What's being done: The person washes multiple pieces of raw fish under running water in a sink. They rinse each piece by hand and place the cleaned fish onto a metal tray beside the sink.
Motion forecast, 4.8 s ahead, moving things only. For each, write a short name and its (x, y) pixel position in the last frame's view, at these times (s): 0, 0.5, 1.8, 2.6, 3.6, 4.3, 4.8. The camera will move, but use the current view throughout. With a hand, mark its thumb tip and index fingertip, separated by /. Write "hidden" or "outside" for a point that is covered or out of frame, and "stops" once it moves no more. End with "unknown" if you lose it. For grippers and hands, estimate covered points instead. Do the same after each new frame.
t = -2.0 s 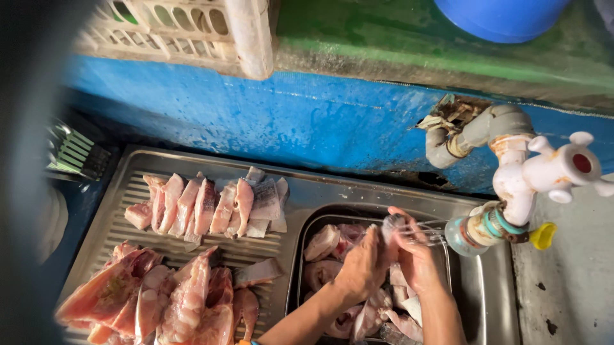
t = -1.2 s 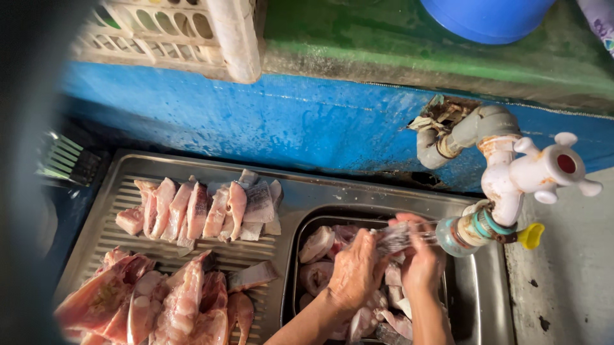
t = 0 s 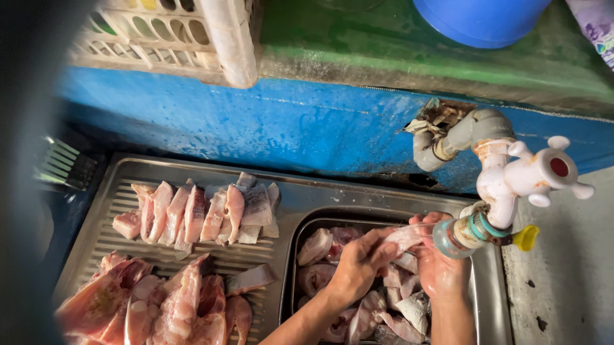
long pink fish strip: (404, 238) hidden (207, 208) stops
scored fish tail piece: hidden (389, 245) (379, 237) (398, 254) (402, 259) (395, 263) (388, 261)
left hand: (391, 248)/(396, 237) (375, 279)/(360, 229) (288, 224)/(298, 221) (399, 226)/(401, 215) (401, 226)/(411, 227) (389, 245)/(388, 223) (370, 293)/(372, 256)
right hand: (427, 237)/(432, 218) (388, 250)/(401, 222) (383, 247)/(386, 244) (412, 247)/(406, 235) (421, 252)/(410, 249) (417, 254)/(417, 245) (397, 249)/(396, 224)

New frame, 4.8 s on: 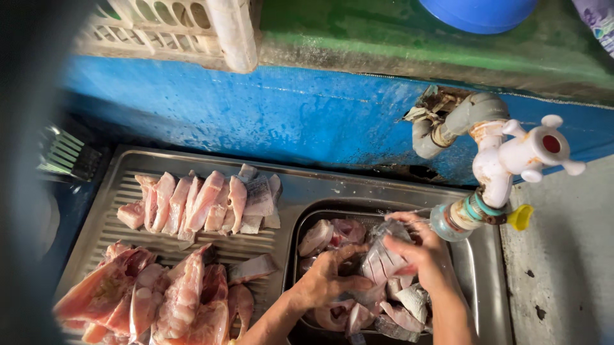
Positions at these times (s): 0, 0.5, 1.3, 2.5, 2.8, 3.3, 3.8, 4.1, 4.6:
scored fish tail piece: (386, 253) (382, 243) (397, 244) (390, 254) (383, 230) (393, 247) (351, 264) (237, 270) (149, 301)
left hand: (368, 284)/(370, 248) (360, 250)/(365, 245) (377, 301)/(386, 285) (365, 280)/(370, 261) (361, 263)/(364, 246) (368, 272)/(373, 255) (316, 288)/(321, 271) (211, 306)/(213, 281) (136, 334)/(116, 319)
right hand: (395, 241)/(394, 218) (411, 227)/(414, 212) (414, 227)/(410, 210) (402, 230)/(406, 220) (382, 245)/(401, 204) (419, 228)/(418, 214) (405, 241)/(401, 238) (377, 312)/(365, 284) (372, 312)/(371, 295)

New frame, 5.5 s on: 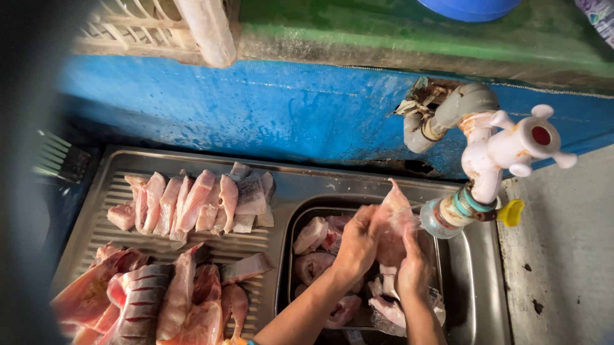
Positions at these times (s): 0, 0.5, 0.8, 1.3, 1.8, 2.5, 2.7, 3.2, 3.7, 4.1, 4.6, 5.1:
pointed pale fish steak: (392, 223) (394, 230) (396, 232) (404, 233) (407, 241) (383, 213) (337, 199) (181, 319) (190, 316) (200, 321) stops
large oval fish steak: (344, 280) (344, 280) (344, 280) (344, 280) (344, 280) (344, 280) (344, 280) (339, 278) (341, 280) (379, 230) (384, 232) (388, 244)
left hand: (385, 210)/(389, 215) (383, 229)/(391, 215) (392, 227)/(392, 219) (389, 223)/(389, 211) (355, 205)/(358, 207) (377, 197)/(380, 206) (333, 181)/(340, 185) (181, 298)/(176, 284) (194, 317)/(194, 286) (287, 280)/(287, 269) (385, 203)/(380, 197) (389, 228)/(392, 203)
right hand: (411, 231)/(404, 223) (413, 233)/(409, 222) (413, 231)/(405, 223) (417, 241)/(424, 217) (433, 244)/(433, 226) (406, 239)/(402, 225) (367, 262)/(362, 253) (359, 277)/(352, 262) (346, 281)/(352, 271) (391, 229)/(388, 223) (393, 221)/(391, 215) (415, 226)/(410, 217)

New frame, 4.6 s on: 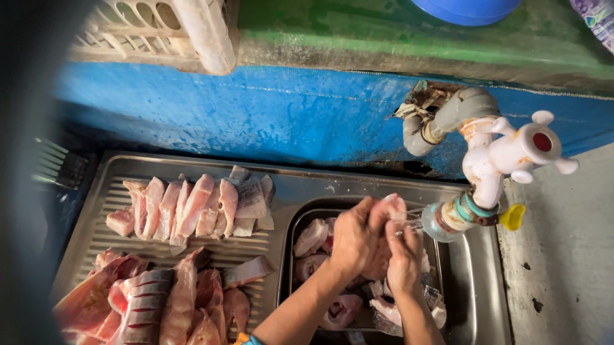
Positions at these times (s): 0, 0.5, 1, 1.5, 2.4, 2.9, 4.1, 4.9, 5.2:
large oval fish steak: (385, 235) (390, 247) (390, 259) (397, 258) (404, 264) (402, 262) (395, 228) (363, 255) (220, 317)
left hand: (386, 207)/(381, 200) (391, 233)/(394, 208) (380, 221)/(386, 209) (389, 233)/(389, 212) (370, 216)/(377, 198) (389, 236)/(398, 217) (390, 239)/(386, 230) (338, 264)/(332, 236) (223, 306)/(228, 286)
right hand: (394, 224)/(392, 217) (416, 228)/(411, 219) (407, 235)/(396, 233) (413, 235)/(405, 228) (424, 240)/(418, 229) (417, 241)/(410, 231) (411, 229)/(403, 216) (421, 231)/(406, 217) (351, 305)/(345, 281)

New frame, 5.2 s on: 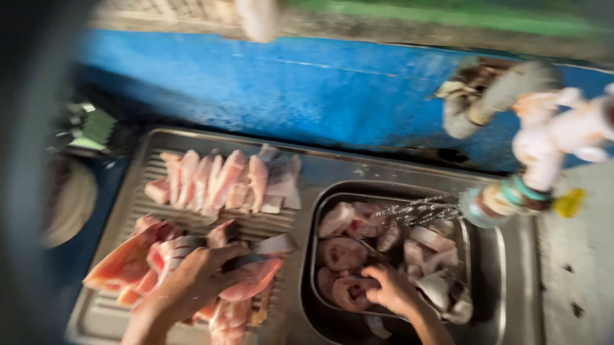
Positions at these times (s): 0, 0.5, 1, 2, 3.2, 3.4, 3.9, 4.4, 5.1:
large oval fish steak: (248, 278) (182, 308) (205, 278) stops
notched pink fish steak: (354, 292) (357, 292) (413, 210) (419, 201) (407, 201) (413, 206) (404, 195) (403, 190) (424, 226)
left hand: (248, 273)/(253, 255) (211, 275)/(211, 253) (416, 220)/(390, 194) (385, 218)/(393, 210) (371, 221)/(377, 208) (376, 228)/(385, 212) (388, 223)/(382, 216) (382, 215)/(376, 207) (423, 189)/(420, 192)
right hand: (370, 289)/(365, 266) (368, 291)/(371, 277) (435, 210)/(429, 207) (421, 221)/(411, 221) (412, 221)/(396, 227) (411, 223)/(400, 224) (415, 226)/(411, 226) (473, 247)/(464, 245) (436, 226)/(429, 219)

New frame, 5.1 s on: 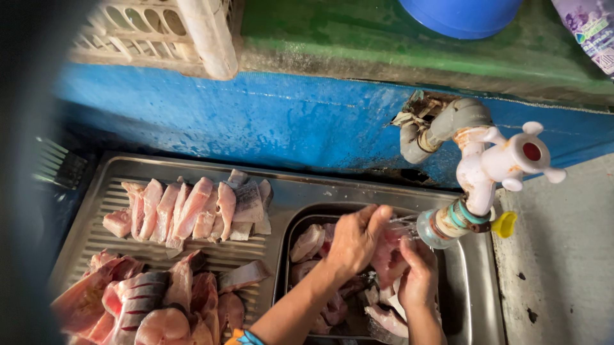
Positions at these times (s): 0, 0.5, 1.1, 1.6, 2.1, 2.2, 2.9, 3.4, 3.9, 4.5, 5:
notched pink fish steak: (389, 251) (296, 287) outside (244, 311) (244, 311) (244, 311) (244, 311) (244, 311) (244, 311) (244, 311) hidden
round pink fish steak: (303, 273) (303, 273) (303, 273) (357, 259) (383, 210) (387, 207) (393, 217) (395, 213) (396, 211) (393, 206) (303, 207)
left hand: (389, 213)/(388, 214) (308, 282)/(309, 257) (258, 318)/(268, 283) (368, 253)/(366, 226) (379, 206)/(379, 195) (385, 215)/(382, 198) (393, 200)/(393, 193) (388, 194)/(390, 186) (386, 189)/(393, 182) (384, 195)/(389, 184) (293, 182)/(300, 170)
right hand: (406, 245)/(400, 239) (370, 262)/(362, 261) (331, 293)/(331, 259) (375, 259)/(371, 233) (398, 235)/(407, 210) (400, 234)/(409, 210) (416, 230)/(408, 217) (392, 245)/(391, 234) (395, 246)/(399, 231) (395, 245)/(397, 237) (361, 263)/(361, 246)

